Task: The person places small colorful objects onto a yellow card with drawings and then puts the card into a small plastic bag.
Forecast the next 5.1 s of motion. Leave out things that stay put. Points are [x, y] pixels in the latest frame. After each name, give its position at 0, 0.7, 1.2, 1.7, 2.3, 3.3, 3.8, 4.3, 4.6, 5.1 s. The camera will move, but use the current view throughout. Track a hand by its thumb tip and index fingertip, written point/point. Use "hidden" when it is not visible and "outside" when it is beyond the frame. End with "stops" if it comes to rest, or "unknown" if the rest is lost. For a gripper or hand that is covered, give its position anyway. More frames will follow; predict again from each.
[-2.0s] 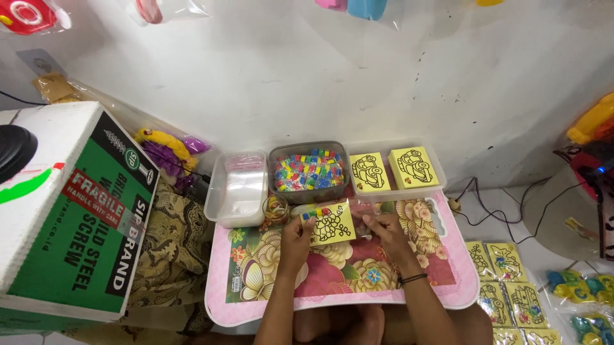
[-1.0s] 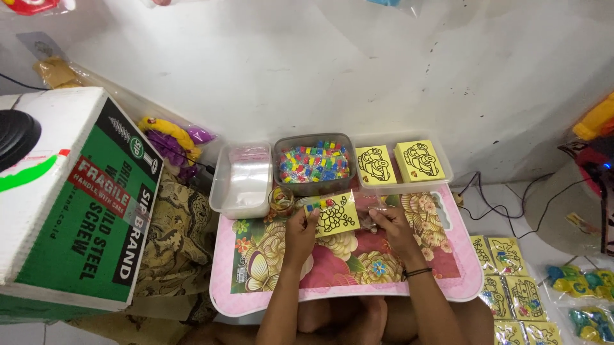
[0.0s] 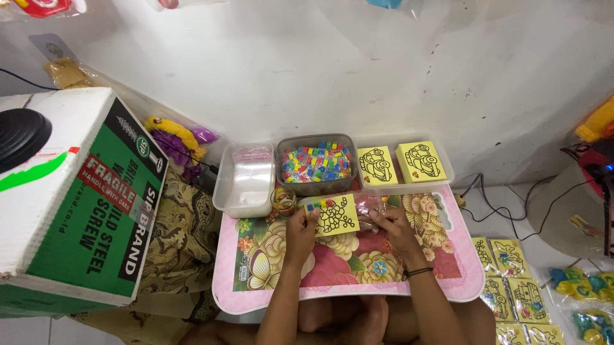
yellow card with drawing and colorful pieces: [333, 216] [337, 215] [334, 215] [328, 228] [323, 224] [325, 221] [325, 222] [326, 222] [329, 221] [332, 218]
left hand: [314, 209]/[323, 211] [317, 211]/[326, 218] [316, 210]/[324, 217] [312, 210]/[315, 228] [307, 213]/[312, 225] [309, 213]/[306, 230] [310, 213]/[308, 231] [310, 211]/[312, 228] [311, 212]/[318, 224] [316, 211]/[322, 223]
right hand: [372, 212]/[373, 230] [384, 202]/[379, 221] [405, 193]/[398, 209] [295, 207]/[282, 198] [280, 210]/[272, 204] [280, 193]/[275, 192] [280, 189]/[275, 190] [281, 189]/[277, 191] [290, 189]/[290, 188] [390, 192]/[392, 185]

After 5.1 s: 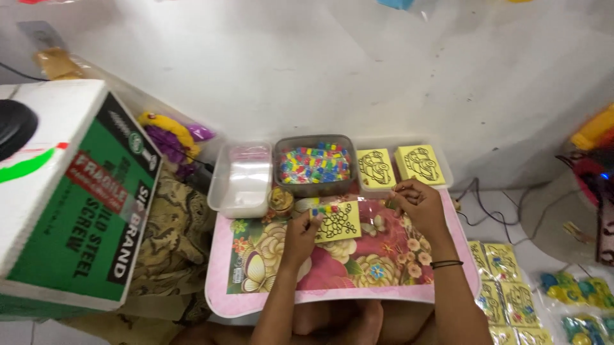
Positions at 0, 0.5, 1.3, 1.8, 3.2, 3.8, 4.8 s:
right hand: [394, 196]/[396, 189] [396, 210]/[397, 209] [398, 213]/[399, 213] [399, 210]/[399, 210] [400, 210]/[401, 208] [405, 211]/[416, 197] [403, 210]/[407, 197]

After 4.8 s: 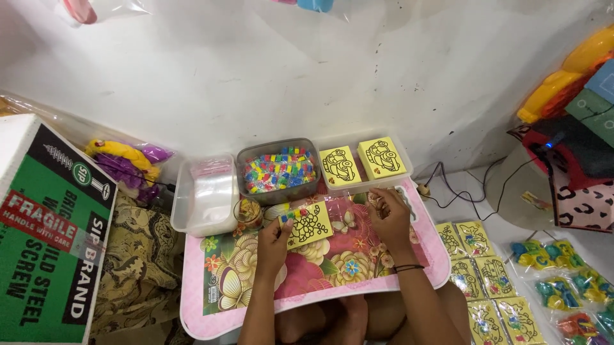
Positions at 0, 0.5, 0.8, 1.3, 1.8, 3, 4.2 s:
right hand: [369, 203]/[371, 190] [373, 196]/[370, 197] [369, 201]/[371, 202] [373, 194]/[375, 202] [369, 201]/[373, 208] stops

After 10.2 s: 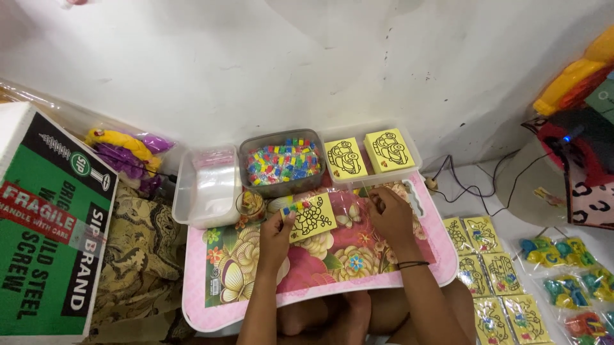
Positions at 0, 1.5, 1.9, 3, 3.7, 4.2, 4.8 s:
left hand: [288, 214]/[297, 213] [286, 212]/[296, 219] [293, 215]/[301, 218] [298, 220]/[295, 215] stops
right hand: [368, 203]/[370, 197] [354, 208]/[351, 204] [330, 212]/[322, 209] [323, 216]/[321, 208] stops

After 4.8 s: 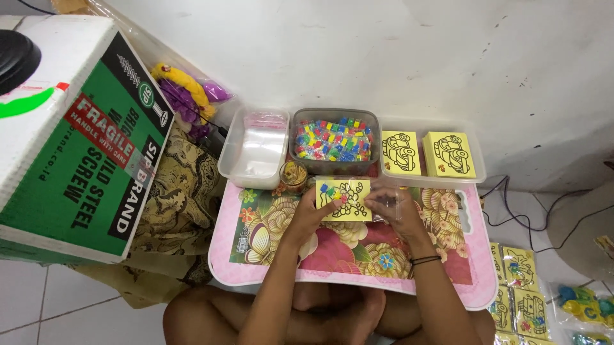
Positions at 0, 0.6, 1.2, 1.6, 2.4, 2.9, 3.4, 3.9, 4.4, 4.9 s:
small clear plastic bag: [379, 201] [380, 202] [373, 207] [366, 203] [367, 204] [370, 205] stops
right hand: [364, 200]/[366, 194] [362, 209]/[360, 200] [364, 203]/[353, 200] [362, 199]/[353, 194] [358, 210]/[354, 195] [360, 208]/[354, 192] [361, 206]/[354, 191] [360, 208]/[358, 192] [360, 208]/[361, 205] [363, 208]/[364, 204]

